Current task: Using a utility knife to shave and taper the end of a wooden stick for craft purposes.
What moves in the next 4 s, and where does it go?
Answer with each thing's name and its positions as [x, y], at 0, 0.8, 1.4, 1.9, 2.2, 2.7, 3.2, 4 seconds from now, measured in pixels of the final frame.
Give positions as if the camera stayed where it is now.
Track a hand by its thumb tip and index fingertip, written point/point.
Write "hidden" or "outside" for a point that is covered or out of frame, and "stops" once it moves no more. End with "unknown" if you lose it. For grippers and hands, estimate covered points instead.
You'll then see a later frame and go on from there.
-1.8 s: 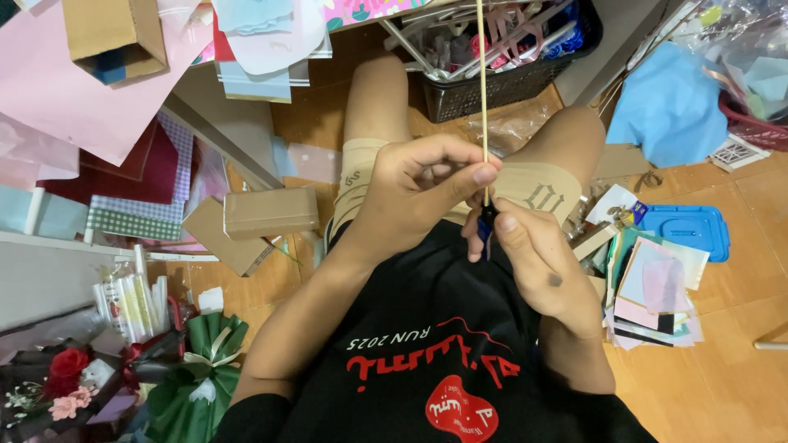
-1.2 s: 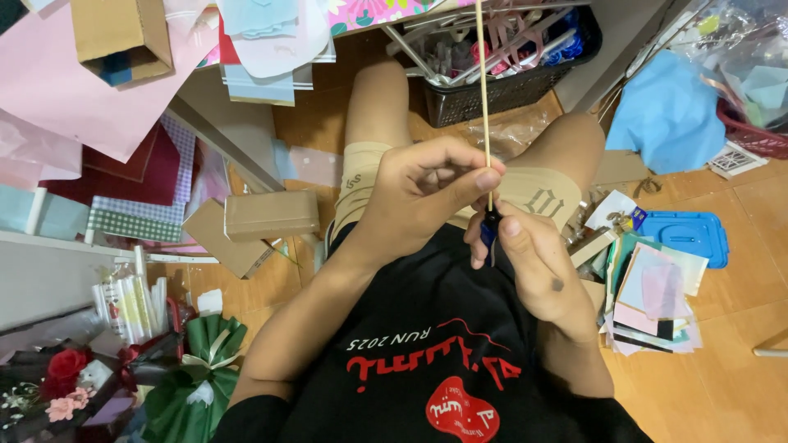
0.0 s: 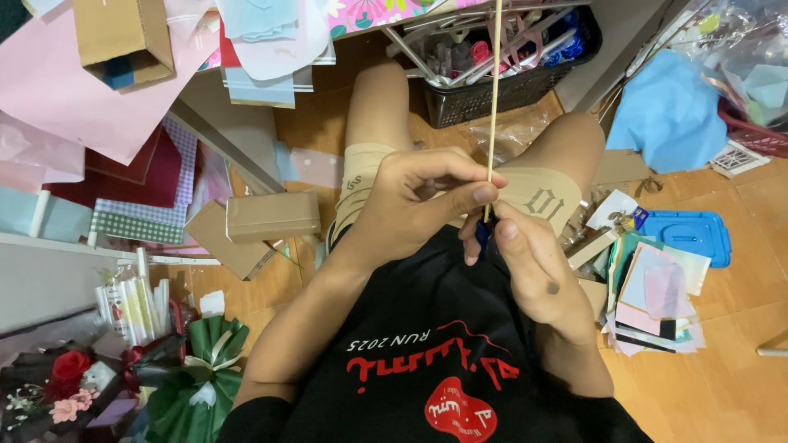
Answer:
thin wooden stick: [494, 108] [502, 113] [494, 114] [482, 112] [467, 108] [337, 37] outside outside
dark blue flush cutters: [484, 235] [480, 231] [487, 233] [478, 235] [488, 224] outside outside outside
left hand: [493, 193]/[506, 185] [497, 199]/[503, 200] [499, 200]/[505, 201] [483, 182]/[497, 192] [478, 167]/[489, 179] [393, 38]/[390, 32] outside outside
right hand: [507, 214]/[465, 233] [503, 212]/[453, 215] [510, 214]/[465, 236] [493, 205]/[462, 229] [498, 204]/[478, 233] outside outside outside

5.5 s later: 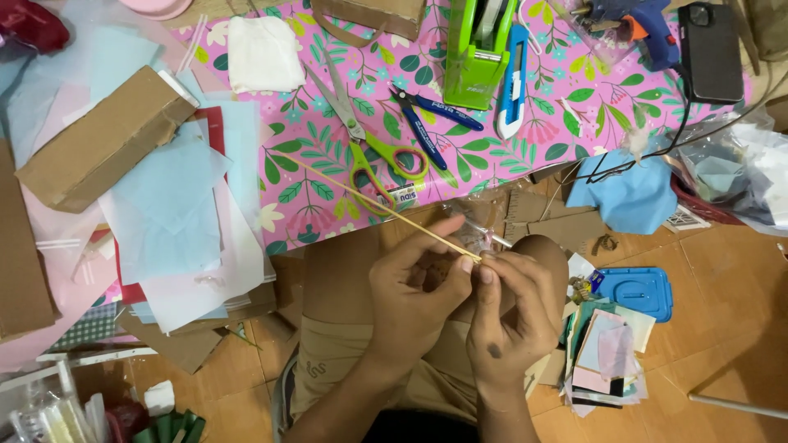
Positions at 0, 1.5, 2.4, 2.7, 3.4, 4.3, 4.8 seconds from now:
thin wooden stick: [379, 207] [413, 244] [365, 221] [345, 252] outside outside outside
light blue utility knife: [513, 81] [513, 81] [518, 66] [566, 118] outside outside outside
left hand: [469, 259]/[462, 222] [475, 277]/[478, 262] [363, 243]/[384, 229] [338, 275]/[353, 239] outside outside outside
right hand: [491, 267]/[486, 256] [516, 273]/[519, 274] [499, 92]/[534, 64] [542, 154]/[562, 141] outside/[622, 433] outside outside

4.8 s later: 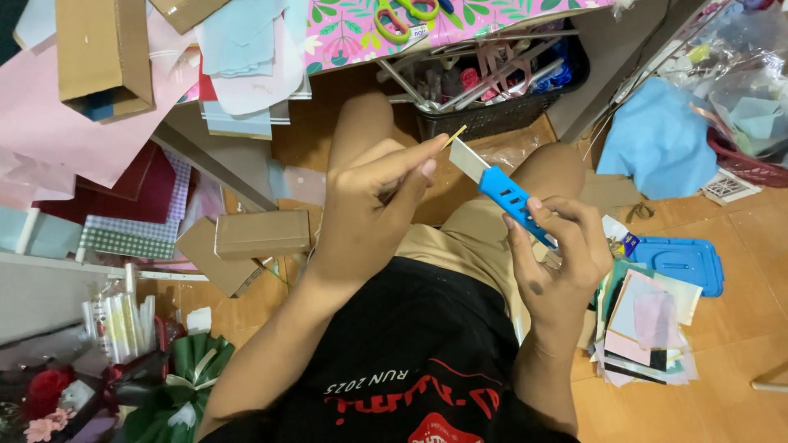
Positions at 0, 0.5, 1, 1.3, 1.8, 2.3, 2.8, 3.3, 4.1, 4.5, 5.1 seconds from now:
thin wooden stick: [445, 145] [447, 179] [424, 152] [440, 167] [447, 169] [451, 165] [445, 161] [450, 173] [448, 161] [455, 158] [415, 144]
light blue utility knife: [510, 199] [548, 175] [520, 203] [500, 216] [513, 216] [513, 210] [506, 207] [506, 207] [517, 197] [519, 195] [508, 203]
left hand: [429, 160]/[447, 137] [447, 181]/[455, 175] [418, 161]/[428, 150] [427, 174]/[437, 169] [437, 177]/[442, 170] [441, 174]/[446, 168] [438, 170]/[447, 163] [448, 180]/[444, 176] [439, 169]/[438, 172] [441, 165]/[442, 171] [404, 147]/[408, 155]
right hand: [511, 211]/[531, 197] [536, 188]/[558, 183] [541, 229]/[542, 186] [530, 242]/[518, 195] [539, 246]/[534, 199] [536, 241]/[537, 192] [530, 236]/[528, 188] [529, 230]/[523, 185] [538, 215]/[526, 175] [541, 211]/[533, 172] [514, 238]/[515, 208]

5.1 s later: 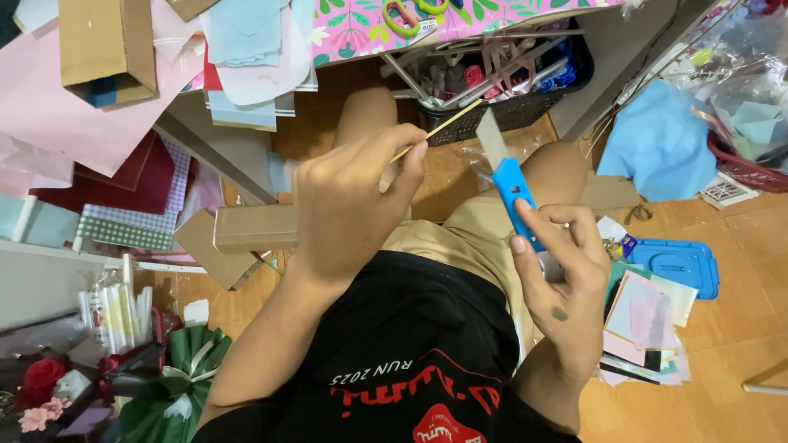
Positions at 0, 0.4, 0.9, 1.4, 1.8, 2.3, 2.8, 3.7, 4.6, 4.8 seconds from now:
thin wooden stick: [425, 138] [427, 141] [430, 143] [398, 174] [402, 151] [397, 157] [384, 166] [367, 176] [376, 190] [376, 147]
light blue utility knife: [517, 199] [502, 207] [501, 208] [508, 222] [507, 215] [519, 215] [514, 218] [514, 226] [625, 194] [558, 181]
left hand: [414, 141]/[418, 149] [418, 143]/[422, 151] [408, 146]/[417, 164] [385, 164]/[388, 190] [416, 143]/[412, 152] [407, 146]/[415, 157] [400, 149]/[406, 169] [401, 158]/[397, 187] [421, 178]/[414, 193] [419, 133]/[428, 137]
right hand: [520, 235]/[522, 205] [508, 240]/[507, 211] [511, 238]/[504, 212] [518, 242]/[519, 210] [508, 238]/[513, 204] [520, 240]/[531, 204] [517, 241]/[525, 205] [523, 247]/[527, 216] [615, 200]/[611, 187] [561, 188]/[557, 165]

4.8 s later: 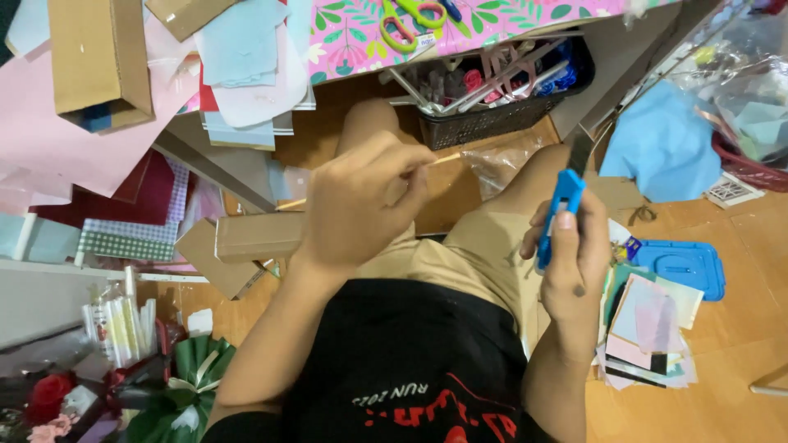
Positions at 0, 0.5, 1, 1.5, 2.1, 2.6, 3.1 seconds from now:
thin wooden stick: [376, 180] [433, 31] [441, 28] [441, 26] [444, 22] [443, 21] [430, 17]
light blue utility knife: [563, 207] [536, 75] [512, 56] [513, 57] [515, 43] [514, 50] [505, 61]
left hand: [420, 165]/[429, 168] [495, 20]/[492, 24] [495, 22]/[497, 22] [495, 22]/[500, 19] [496, 16]/[502, 13] [496, 19]/[504, 15] [494, 26]/[499, 25]
right hand: [566, 215]/[561, 189] [537, 91]/[552, 62] [506, 78]/[521, 40] [507, 76]/[524, 43] [505, 68]/[519, 27] [506, 77]/[520, 36] [492, 100]/[515, 52]

